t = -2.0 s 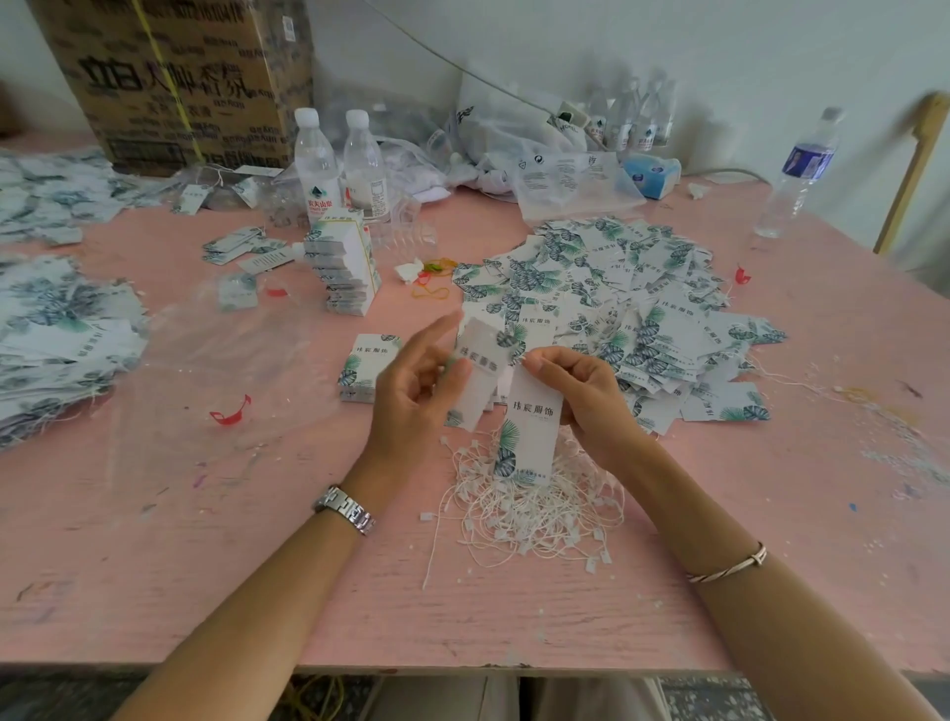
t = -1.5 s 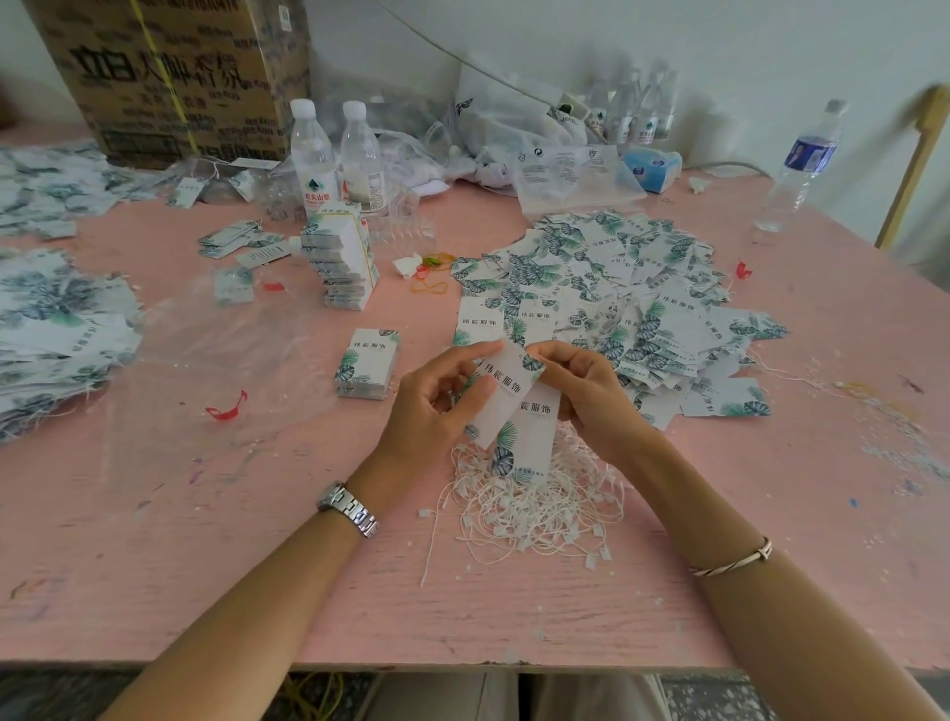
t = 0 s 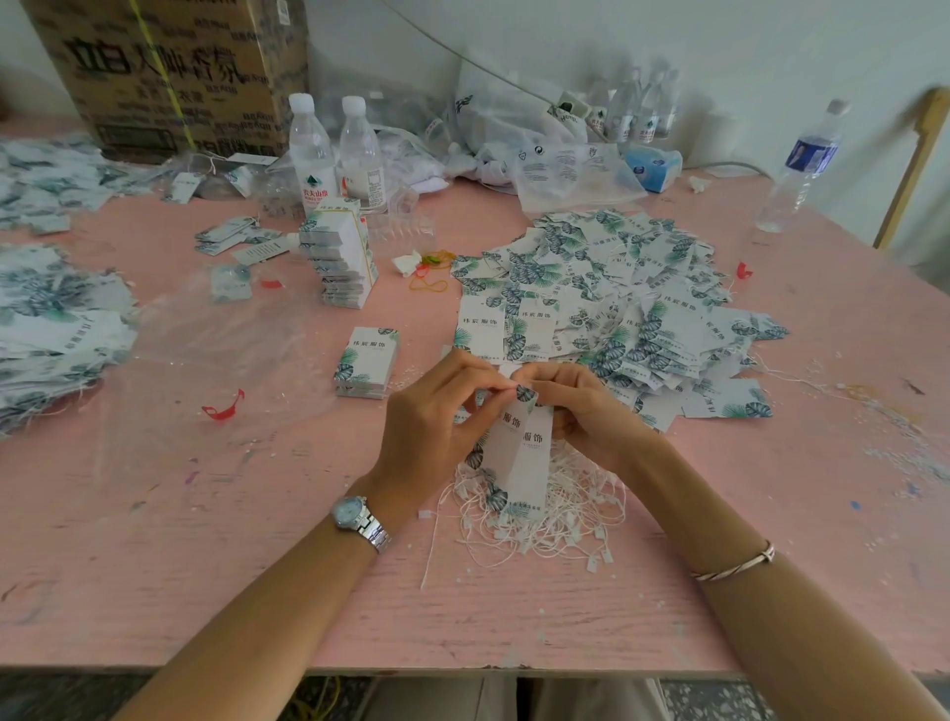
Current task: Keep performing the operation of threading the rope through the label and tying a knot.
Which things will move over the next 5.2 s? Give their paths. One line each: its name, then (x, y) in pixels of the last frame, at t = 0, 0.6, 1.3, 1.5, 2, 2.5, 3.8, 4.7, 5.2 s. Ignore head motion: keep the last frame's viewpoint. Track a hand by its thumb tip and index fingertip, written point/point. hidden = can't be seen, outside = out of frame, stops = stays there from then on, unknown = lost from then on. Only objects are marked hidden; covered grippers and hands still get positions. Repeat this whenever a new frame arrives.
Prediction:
leaf-print paper tag: (530, 458) (516, 437) (515, 455) stops
leaf-print paper tag: (500, 431) (486, 420) (485, 431) (484, 433) (481, 435) (481, 436) stops
white tag string: (515, 381) (537, 362) (525, 372) (521, 376) (508, 381) (507, 382) (510, 387) (513, 392) (512, 395)
left hand: (509, 384)/(502, 377) (475, 359)/(472, 365) (494, 370)/(497, 355) (498, 374)/(495, 365) (498, 374)/(500, 369) (500, 376)/(501, 374) (503, 378)/(502, 378) (510, 398)/(508, 398) (509, 398)/(507, 397)
right hand: (517, 385)/(509, 393) (579, 349)/(586, 342) (564, 347)/(543, 324) (550, 353)/(534, 327) (517, 372)/(513, 375) (516, 372)/(514, 376) (516, 370)/(515, 379) (514, 383)/(513, 392) (511, 385)/(511, 393)

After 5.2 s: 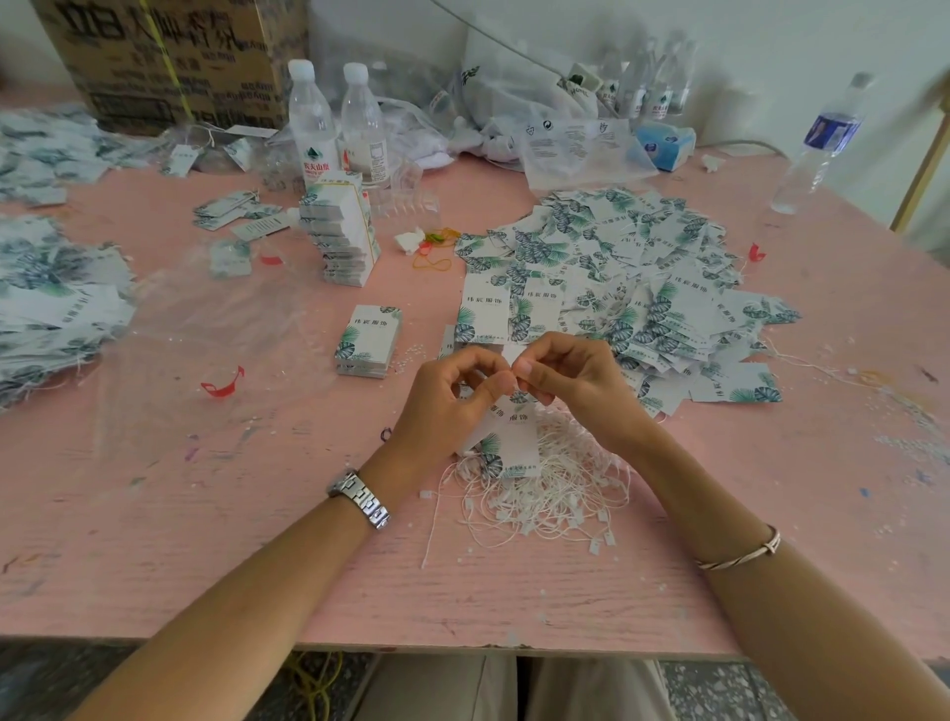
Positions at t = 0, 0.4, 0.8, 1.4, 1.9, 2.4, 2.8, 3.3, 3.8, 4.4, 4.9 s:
leaf-print paper tag: (517, 439) (516, 439) (521, 451) (530, 449) (515, 379) (500, 357) (565, 290) (680, 296) (673, 303) (673, 303) hidden
leaf-print paper tag: (485, 424) (486, 416) (501, 415) (513, 414) (486, 352) (474, 343) (565, 281) (682, 288) (673, 296) (673, 296) hidden
white tag string: (517, 376) (521, 358) (554, 338) (566, 339) (544, 319) hidden hidden hidden hidden hidden hidden
white tag string: hidden hidden hidden hidden hidden hidden hidden hidden hidden (520, 391) (527, 373)
left hand: (513, 379)/(511, 378) (506, 356)/(510, 348) (507, 366)/(511, 355) (513, 381)/(526, 370) (474, 331)/(467, 323) (456, 322)/(442, 326) (455, 328)/(454, 325) (472, 337)/(470, 336) (489, 352)/(491, 349) (513, 377)/(513, 366) (506, 362)/(503, 366)
right hand: (515, 365)/(515, 374) (535, 338)/(536, 349) (570, 317)/(572, 324) (595, 301)/(596, 307) (559, 324)/(555, 328) (493, 374)/(516, 330) (582, 318)/(577, 303) (685, 307)/(688, 295) (634, 306)/(638, 287) (518, 387)/(532, 397) (531, 358)/(533, 382)

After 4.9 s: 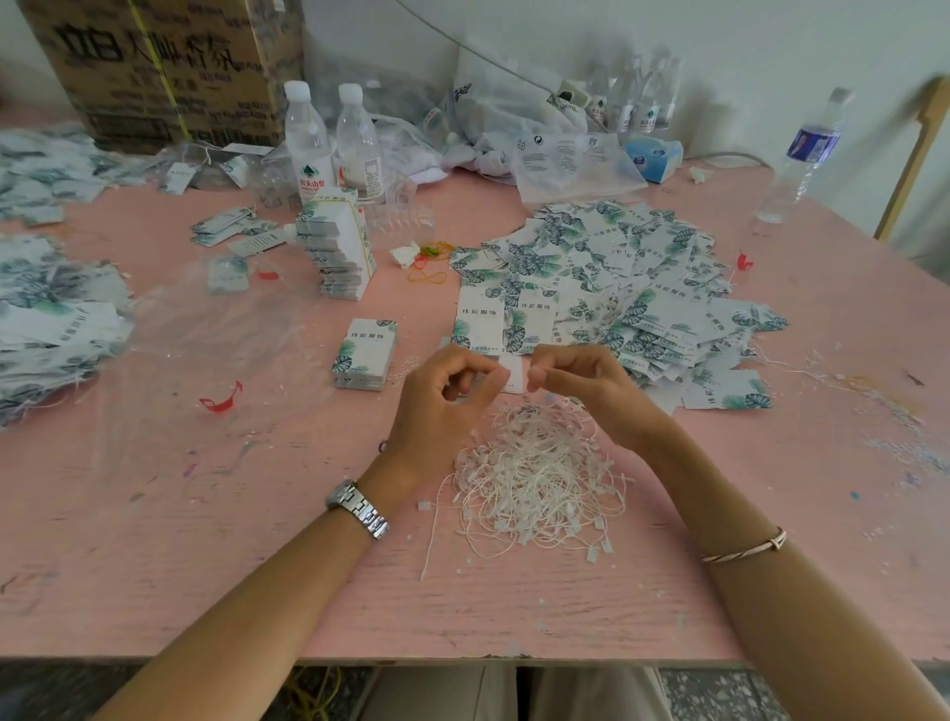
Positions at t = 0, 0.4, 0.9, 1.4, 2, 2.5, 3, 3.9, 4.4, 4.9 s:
white tag string: (522, 384) (559, 365) (512, 415) (589, 324) (568, 318) (528, 354) (507, 385) (521, 356) (520, 356) (540, 347)
leaf-print paper tag: (479, 318) (479, 318) (479, 318) (479, 318) (479, 318) (479, 318) (479, 318) (479, 319) (481, 320) (503, 353)
left hand: (501, 373)/(499, 377) (439, 327)/(441, 332) (474, 346)/(473, 347) (461, 339)/(459, 345) (466, 344)/(459, 360) (484, 352)/(494, 362) (504, 376)/(501, 393) (454, 346)/(461, 335) (462, 333)/(457, 345) (496, 363)/(481, 368)
right hand: (526, 369)/(528, 393) (560, 352)/(566, 368) (506, 416)/(510, 417) (605, 315)/(609, 331) (627, 293)/(620, 313) (560, 349)/(565, 358) (508, 386)/(505, 388) (524, 358)/(524, 365) (525, 354)/(525, 360) (546, 332)/(542, 342)

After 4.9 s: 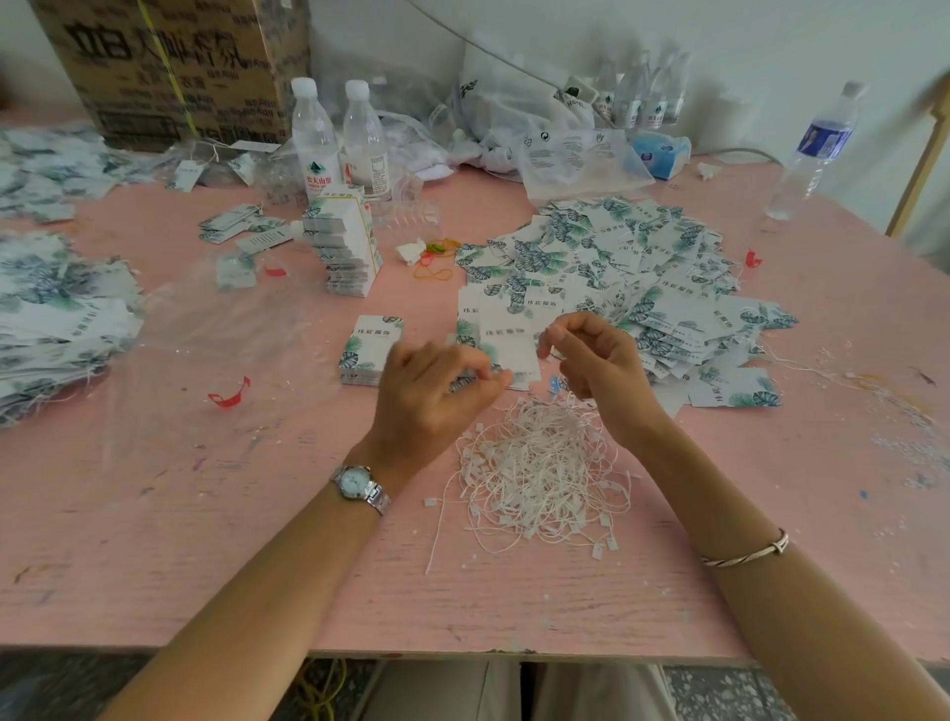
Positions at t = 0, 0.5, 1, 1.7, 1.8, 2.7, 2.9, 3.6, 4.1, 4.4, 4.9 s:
white tag string: (546, 343) (537, 349) (532, 342) (516, 351) (516, 352) (518, 351) (517, 359) (516, 362) (516, 363) (526, 349) (547, 329)
leaf-print paper tag: (509, 349) (521, 371) (507, 397) (518, 415) (517, 415) (516, 421) (517, 423) (519, 425) (519, 426) (523, 414) (534, 406)
leaf-print paper tag: (368, 345) (368, 345) (368, 345) (368, 345) (368, 345) (368, 345) (368, 345) (373, 341) (373, 316) (447, 317) (516, 370)
left hand: (502, 359)/(487, 364) (488, 349)/(471, 307) (484, 345)/(491, 328) (507, 361)/(512, 350) (507, 362)/(513, 350) (500, 362)/(494, 360) (501, 364)/(495, 359) (377, 344)/(335, 339) (351, 309)/(342, 323) (427, 320)/(419, 302) (506, 385)/(503, 326)
right hand: (553, 329)/(548, 339) (540, 348)/(540, 351) (536, 340)/(535, 344) (525, 369)/(516, 358) (526, 366)/(516, 359) (537, 337)/(506, 339) (517, 363)/(511, 366) (520, 366)/(520, 371) (519, 363)/(519, 369) (533, 350)/(532, 358) (549, 342)/(544, 336)

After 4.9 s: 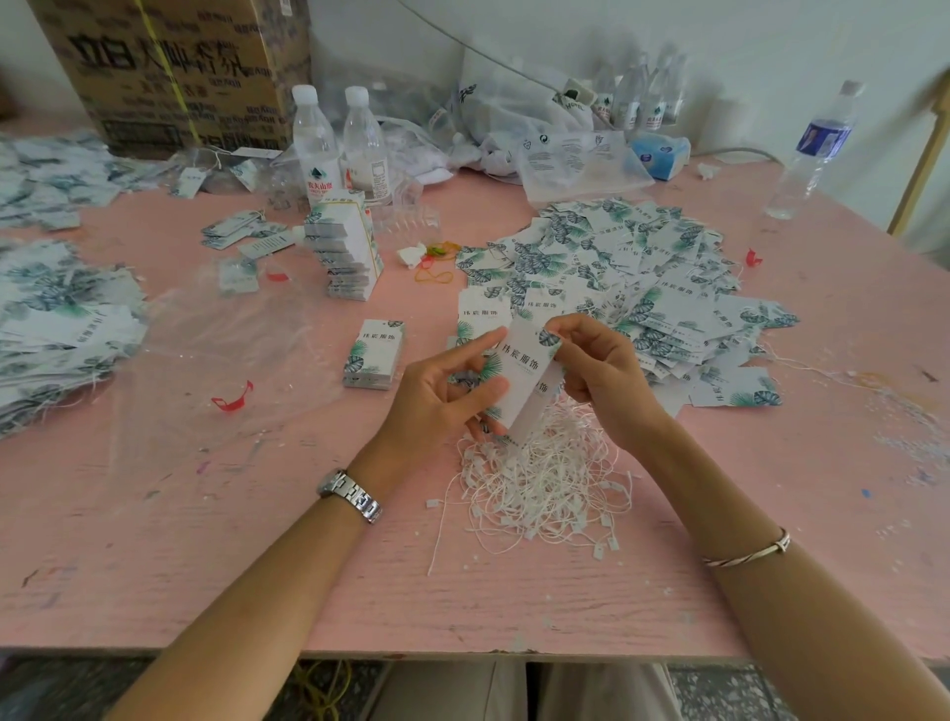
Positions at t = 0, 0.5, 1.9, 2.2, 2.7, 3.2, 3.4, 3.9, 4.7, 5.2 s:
white tag string: (546, 330) (543, 331) (535, 352) (530, 355) (517, 354) (518, 365) (516, 366) (516, 366) (515, 373) (515, 380)
leaf-print paper tag: (534, 407) (527, 413) (514, 414) (513, 416) (496, 426) (497, 431) stops
leaf-print paper tag: (514, 372) (520, 377) (488, 404) (494, 408) (482, 417) (484, 424) stops
left hand: (506, 386)/(503, 328) (505, 381)/(503, 340) (462, 340)/(460, 346) (480, 348)/(482, 340) (496, 358)/(496, 348) (504, 368)/(505, 361) (508, 370)/(506, 365) (505, 372)/(502, 372) (509, 379)/(505, 377) (508, 386)/(500, 380)
right hand: (549, 343)/(544, 338) (548, 354)/(539, 346) (586, 343)/(586, 334) (584, 333)/(560, 321) (543, 351)/(530, 335) (528, 357)/(518, 362) (528, 356)/(518, 361) (524, 355)/(515, 353) (513, 363)/(518, 376) (514, 371)/(517, 386)

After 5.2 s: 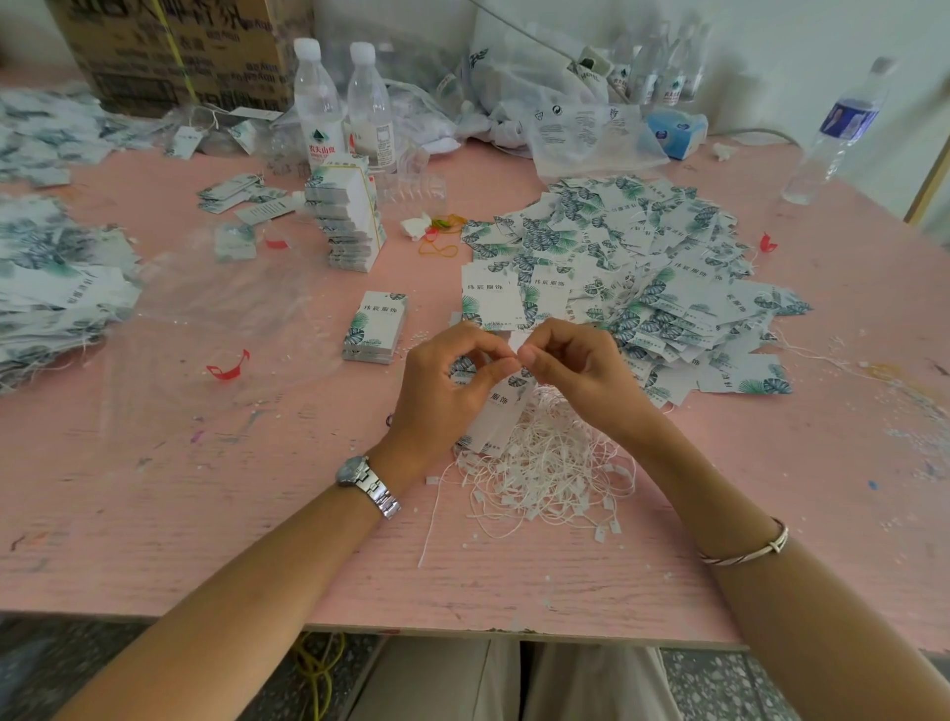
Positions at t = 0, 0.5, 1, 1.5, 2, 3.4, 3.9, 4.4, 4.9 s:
white tag string: (521, 358) (530, 337) (567, 317) (579, 316) (537, 300) hidden hidden hidden hidden
leaf-print paper tag: (500, 415) (507, 412) (515, 410) (523, 412) (519, 371) (608, 295) stops
leaf-print paper tag: (490, 407) (496, 401) (508, 396) (515, 385) (504, 340) (610, 291) stops
white tag string: hidden hidden hidden hidden hidden (513, 402) (514, 369) (583, 302) (537, 327)
left hand: (513, 364)/(506, 357) (501, 338)/(496, 342) (516, 362)/(527, 348) (520, 356)/(524, 333) (491, 327)/(477, 316) (509, 399)/(508, 389) (512, 353)/(503, 354) (476, 326)/(472, 335) (479, 323)/(468, 343)
right hand: (520, 349)/(523, 364) (550, 313)/(539, 329) (594, 285)/(590, 297) (610, 285)/(604, 301) (529, 339)/(522, 313) (609, 307)/(617, 281) (514, 376)/(518, 383) (599, 306)/(613, 330) (584, 327)/(591, 347)

